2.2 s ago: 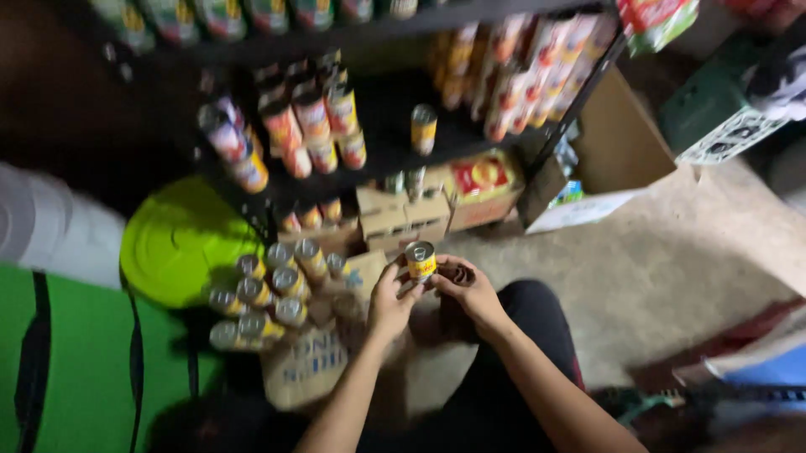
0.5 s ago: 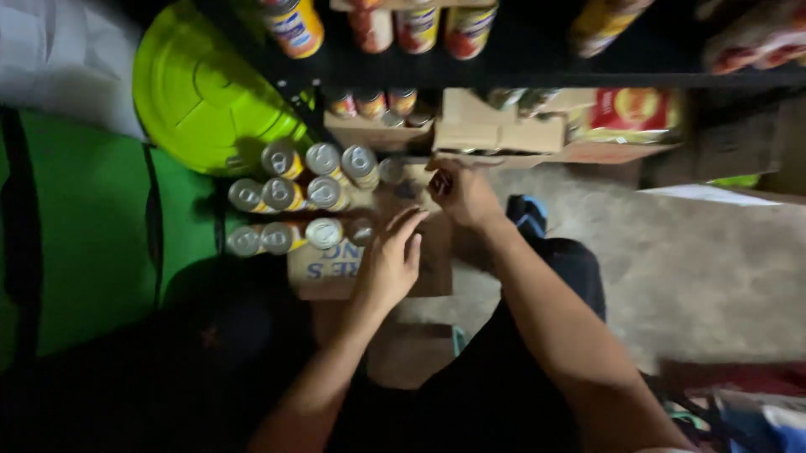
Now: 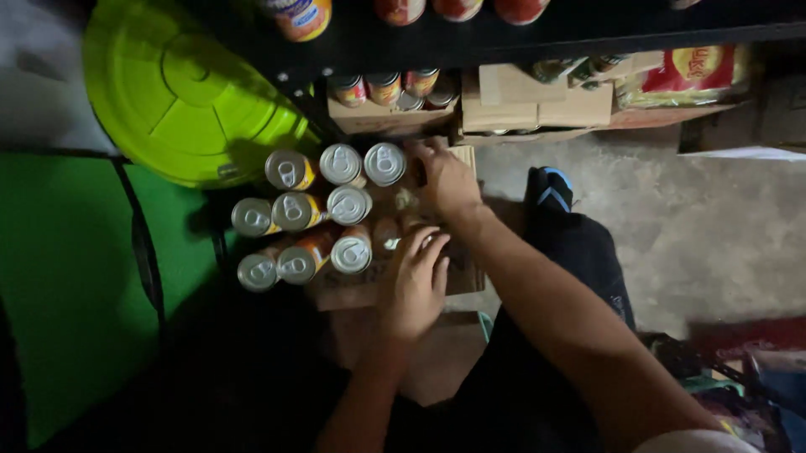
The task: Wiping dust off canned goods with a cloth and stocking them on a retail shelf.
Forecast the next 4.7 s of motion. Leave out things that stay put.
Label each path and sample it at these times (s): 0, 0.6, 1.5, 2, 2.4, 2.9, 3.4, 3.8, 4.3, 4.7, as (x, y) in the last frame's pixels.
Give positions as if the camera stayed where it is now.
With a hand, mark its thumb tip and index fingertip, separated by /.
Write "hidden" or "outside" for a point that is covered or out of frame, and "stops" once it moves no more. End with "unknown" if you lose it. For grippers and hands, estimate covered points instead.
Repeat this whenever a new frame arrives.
dark brown cloth: (419, 174) (506, 224) (440, 283) (424, 310) (456, 288) (447, 278) (423, 283) (416, 315) (421, 298) (410, 325)
small yellow can: (435, 186) (473, 207) hidden hidden (456, 200) (449, 199) (439, 205) (437, 200) (435, 194) (433, 189)
left hand: (445, 259)/(450, 238) (474, 261)/(459, 210) (451, 262)/(482, 238) (429, 259)/(452, 229) (430, 256)/(453, 230) (420, 248)/(441, 227) (404, 242)/(436, 230) (393, 239)/(438, 229) (405, 244)/(432, 227) (394, 245)/(430, 230)
right hand: (419, 186)/(416, 156) (484, 251)/(482, 196) (441, 325)/(471, 275) (423, 334)/(430, 291) (456, 314)/(440, 251) (444, 307)/(435, 255) (426, 310)/(419, 260) (434, 332)/(412, 290) (447, 319)/(421, 269) (433, 346)/(413, 299)

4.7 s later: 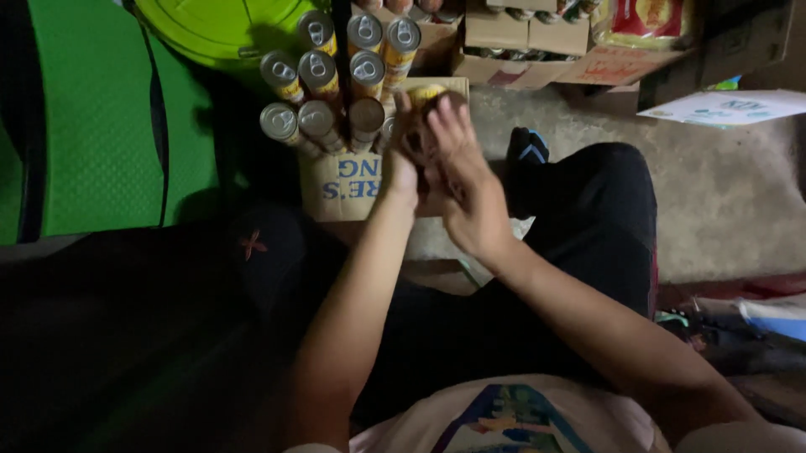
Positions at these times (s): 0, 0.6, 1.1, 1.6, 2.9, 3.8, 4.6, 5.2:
dark brown cloth: (431, 148) (450, 149) (477, 148) (475, 152) (482, 139) (475, 126) (463, 138) (478, 135)
small yellow can: (427, 101) (413, 106) (430, 102) (430, 102) (429, 107) (434, 117) stops
left hand: (401, 124)/(432, 113) (392, 79)/(411, 67) (413, 94)/(433, 102) (402, 93)/(425, 105) (415, 109)/(435, 111) (458, 148)/(459, 87) (446, 120)/(453, 88) (452, 140)/(448, 92)
right hand: (449, 177)/(436, 111) (472, 150)/(475, 129) (461, 148)/(465, 115) (456, 140)/(455, 124) (465, 145)/(461, 114) (462, 142)/(460, 109) (451, 132)/(452, 118) (470, 115)/(474, 91)

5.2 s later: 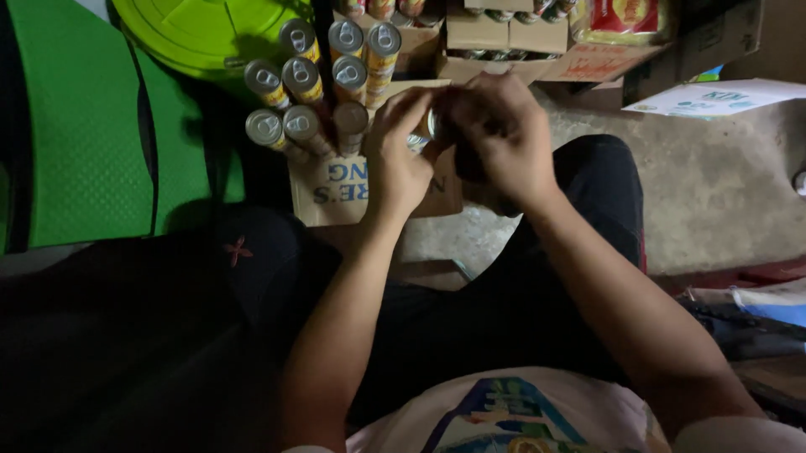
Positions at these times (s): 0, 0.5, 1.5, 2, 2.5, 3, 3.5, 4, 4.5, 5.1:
dark brown cloth: (471, 132) (501, 164) (531, 155) outside outside outside outside outside outside (503, 129)
small yellow can: (428, 122) (450, 113) (511, 104) outside outside outside outside outside outside hidden
left hand: (446, 138)/(439, 91) (475, 137)/(434, 85) (504, 137)/(478, 92) outside outside outside outside outside outside (507, 101)/(521, 78)
right hand: (462, 113)/(465, 88) (502, 134)/(515, 112) (499, 139)/(521, 101) outside outside outside outside outside outside (524, 92)/(519, 98)

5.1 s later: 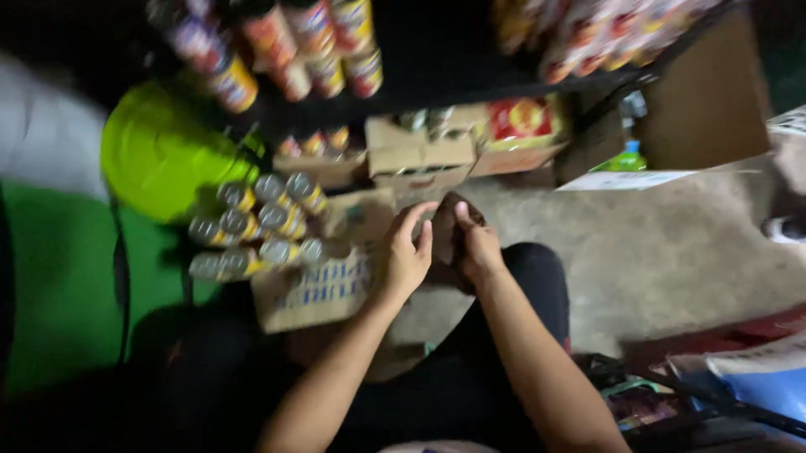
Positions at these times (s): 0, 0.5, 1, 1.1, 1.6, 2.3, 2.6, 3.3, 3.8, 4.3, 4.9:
dark brown cloth: (451, 233) (417, 222) (400, 215) (399, 217) (341, 276) (321, 260) (313, 291) (314, 255) (322, 232) (327, 236) (377, 269)
small yellow-orange can: (302, 189) (302, 189) (302, 182) (301, 188) (308, 205) (317, 230) (321, 239) (332, 237) (340, 236) (315, 254) (311, 247)
left hand: (428, 221)/(437, 202) (359, 224)/(368, 207) (304, 196)/(311, 165) (316, 200)/(308, 164) (317, 226)/(347, 232) (330, 231)/(352, 234) (319, 225)/(345, 222) (322, 239)/(345, 240) (337, 247)/(355, 231) (313, 231)/(339, 230) (289, 232)/(328, 225)
right hand: (461, 202)/(463, 204) (424, 181)/(424, 186) (413, 207)/(405, 198) (411, 207)/(404, 198) (350, 279)/(336, 239) (338, 279)/(307, 239) (349, 312)/(297, 269) (343, 276)/(299, 234) (337, 268)/(309, 221) (349, 271)/(315, 222) (368, 262)/(385, 241)

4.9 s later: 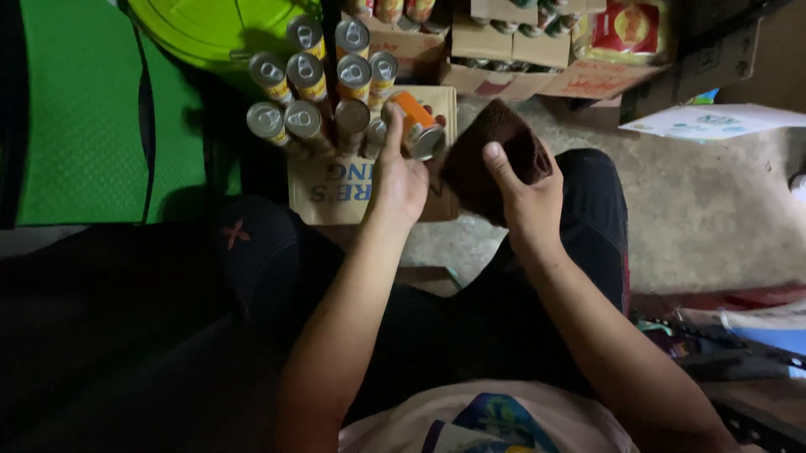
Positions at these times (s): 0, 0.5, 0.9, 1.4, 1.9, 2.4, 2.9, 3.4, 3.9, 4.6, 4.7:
dark brown cloth: (491, 161) (473, 171) (461, 172) (468, 179) (509, 174) (490, 167) (491, 150) (498, 185) (539, 178) (588, 177) (601, 172)
small yellow-orange can: (414, 123) (421, 123) (418, 120) (422, 127) (454, 134) (448, 157) (453, 145) (464, 151) (499, 151) (551, 143) (559, 138)
left hand: (385, 102)/(413, 107) (403, 106)/(422, 113) (398, 107)/(417, 104) (412, 109)/(419, 110) (483, 154)/(463, 103) (464, 166)/(470, 130) (462, 165)/(459, 129) (471, 154)/(471, 126) (516, 160)/(485, 107) (535, 136)/(523, 124) (562, 143)/(531, 130)
right hand: (489, 150)/(504, 131) (457, 173)/(447, 147) (442, 170)/(443, 146) (452, 174)/(453, 151) (483, 164)/(500, 142) (474, 162)/(479, 150) (481, 149)/(492, 147) (489, 174)/(499, 174) (513, 172)/(530, 146) (556, 165)/(576, 140) (568, 158)/(591, 134)

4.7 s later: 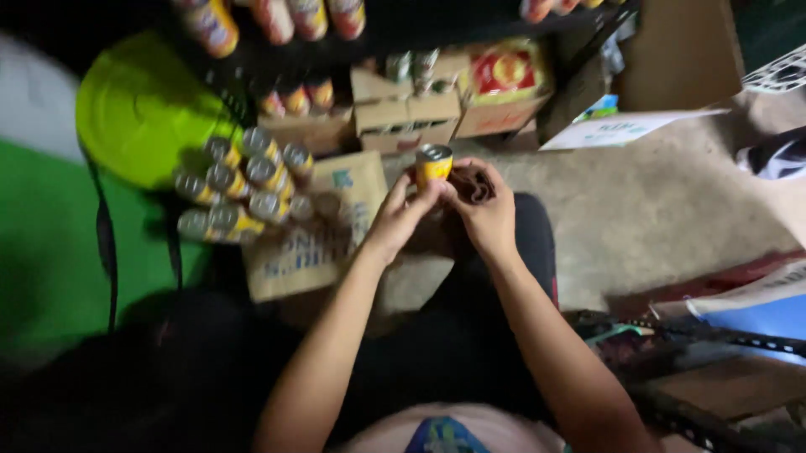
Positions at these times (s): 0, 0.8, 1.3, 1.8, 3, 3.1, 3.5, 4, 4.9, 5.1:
dark brown cloth: (470, 189) (515, 29) (510, 23) (498, 49) (392, 158) (386, 178) (374, 212) (371, 193) (374, 212) (373, 189)
small yellow-orange can: (433, 167) outside outside hidden hidden hidden hidden hidden hidden hidden
small yellow-orange can: (297, 159) (297, 159) (297, 159) (297, 159) (370, 164) (378, 158) (370, 186) (374, 152) hidden hidden
left hand: (435, 171)/(423, 163) outside outside (437, 63)/(432, 35) (359, 152)/(367, 150) (362, 169)/(381, 170) (367, 175)/(392, 165) (363, 160)/(375, 156) (369, 172)/(387, 166) (356, 161)/(378, 155)
right hand: (436, 184)/(455, 159) (501, 31)/outside (488, 22)/outside (501, 17)/(510, 3) (386, 155)/(381, 127) (394, 189)/(380, 133) (389, 222)/(368, 170) (388, 205)/(358, 164) (380, 220)/(359, 179) (389, 213)/(368, 163)

